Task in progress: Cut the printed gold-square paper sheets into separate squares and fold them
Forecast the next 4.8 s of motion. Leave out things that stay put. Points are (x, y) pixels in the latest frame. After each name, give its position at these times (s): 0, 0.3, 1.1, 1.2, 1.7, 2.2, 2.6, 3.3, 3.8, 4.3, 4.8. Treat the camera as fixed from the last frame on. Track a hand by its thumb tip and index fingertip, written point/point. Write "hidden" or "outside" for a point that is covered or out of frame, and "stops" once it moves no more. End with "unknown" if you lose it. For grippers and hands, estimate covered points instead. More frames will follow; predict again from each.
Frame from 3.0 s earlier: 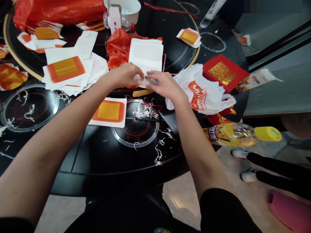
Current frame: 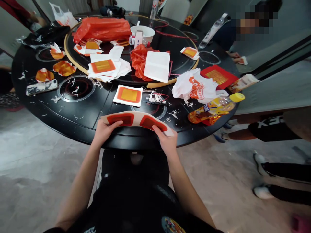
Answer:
gold-square printed paper sheets: (138, 120) (138, 119) (146, 138) (146, 138) (137, 142) (135, 136) (134, 128) (134, 129) (134, 128) (134, 129) (134, 141)
left hand: (124, 121)/(121, 117) (123, 122)/(120, 118) (120, 115)/(113, 101) (118, 125)/(104, 108) (123, 144)/(126, 145) (122, 142)/(124, 137) (124, 136)/(120, 143) (124, 137)/(119, 144) (142, 147)/(149, 132) (126, 152)/(132, 139) (121, 150)/(128, 147)
right hand: (154, 125)/(154, 123) (154, 123)/(155, 119) (169, 146)/(164, 136) (167, 153)/(155, 142) (158, 149)/(154, 140) (153, 141)/(153, 137) (149, 138)/(146, 134) (151, 139)/(145, 131) (148, 145)/(146, 131) (140, 155)/(139, 140) (158, 139)/(160, 129)

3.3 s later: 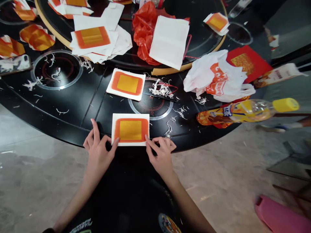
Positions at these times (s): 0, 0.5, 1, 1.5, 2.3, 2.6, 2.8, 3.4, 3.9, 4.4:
gold-square printed paper sheets: (131, 129) (130, 129) (130, 129) (129, 149) (129, 131) (128, 135) (126, 138) (126, 138) (125, 140) (124, 142)
slim black knife: (162, 98) (162, 98) (162, 98) (162, 98) (165, 99) (162, 123) (158, 138) (158, 141) (151, 135) (153, 136)
left hand: (118, 139)/(112, 146) (139, 151)/(148, 136) (120, 154)/(127, 143) (112, 158)/(121, 157) (129, 120)/(140, 119) (133, 127)/(140, 121) (134, 133)/(140, 124) (134, 133)/(139, 129) (132, 135)/(144, 134) (141, 152)/(149, 139)
right hand: (149, 142)/(144, 134) (146, 149)/(144, 135) (135, 159)/(136, 145) (159, 146)/(163, 137) (174, 102)/(169, 100) (166, 128)/(164, 122) (162, 142)/(158, 136) (164, 142)/(158, 138) (154, 135)/(151, 132) (157, 135)/(153, 135)

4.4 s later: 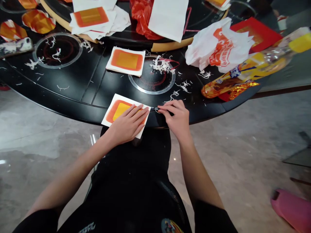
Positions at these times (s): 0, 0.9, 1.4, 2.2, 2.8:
slim black knife: (156, 109) (151, 105) (148, 105) (138, 100) (126, 96)
left hand: (144, 124)/(151, 111) (135, 115)/(145, 106) (132, 116)/(136, 104) (131, 116)/(137, 104) (131, 117)/(136, 108)
right hand: (160, 107)/(156, 108) (156, 103)/(150, 103) (152, 102)/(147, 103) (142, 96)/(135, 97) (129, 91)/(124, 93)

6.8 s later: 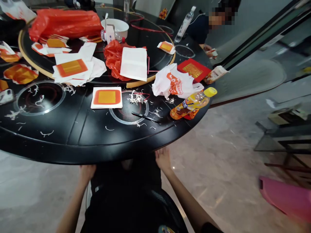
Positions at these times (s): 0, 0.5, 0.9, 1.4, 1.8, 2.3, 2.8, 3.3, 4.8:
slim black knife: (147, 118) (142, 116) (154, 114) (157, 113) (143, 116) (138, 118) (137, 118) (136, 117) (137, 115)
left hand: (98, 164)/(99, 162) (119, 186)/(125, 184) (147, 137)/(147, 122) (149, 91)/(153, 88) (137, 80)/(138, 75) (136, 79)/(136, 73) (139, 77)/(136, 73) (138, 75)/(136, 73) (135, 76)/(134, 74)
right hand: (154, 150)/(153, 148) (146, 120)/(144, 114) (161, 112)/(157, 109) (168, 113)/(166, 108) (155, 113)/(152, 110) (151, 116)/(150, 111) stops

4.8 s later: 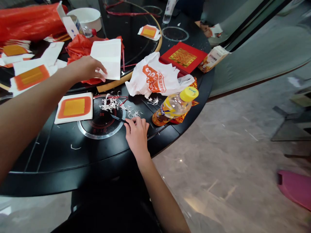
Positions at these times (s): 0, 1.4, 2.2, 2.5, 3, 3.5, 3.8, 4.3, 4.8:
gold-square printed paper sheets: (106, 59) (106, 59) (105, 57) (106, 57) (106, 58) (106, 58) (107, 59) (107, 59) (90, 104)
slim black knife: (121, 120) (121, 120) (121, 120) (121, 120) (122, 120) (122, 121) (122, 120) (122, 120) (114, 118)
left hand: (104, 78)/(105, 74) (104, 77)/(107, 74) (103, 76)/(108, 74) (108, 75)/(108, 75) (106, 73)/(102, 72) (110, 76)/(104, 73) (110, 76)/(105, 73) (106, 66)/(106, 67) unknown
right hand: (126, 123)/(125, 120) (126, 123)/(125, 120) (126, 123)/(125, 120) (126, 123)/(125, 120) (126, 123)/(125, 120) (126, 123)/(125, 120) (126, 123)/(125, 119) (126, 123)/(125, 119) (117, 127)/(127, 110)

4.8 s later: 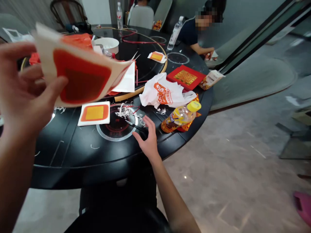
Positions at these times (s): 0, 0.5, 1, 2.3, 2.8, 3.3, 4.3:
gold-square printed paper sheets: (107, 113) (75, 176) (87, 165) (93, 144) (97, 142) (100, 142) (102, 142)
right hand: (133, 131)/(142, 117) (96, 156)/(100, 123) (106, 154)/(111, 149) (114, 143)/(121, 133) (117, 142)/(124, 133) (116, 143)/(118, 136) (117, 142)/(120, 136)

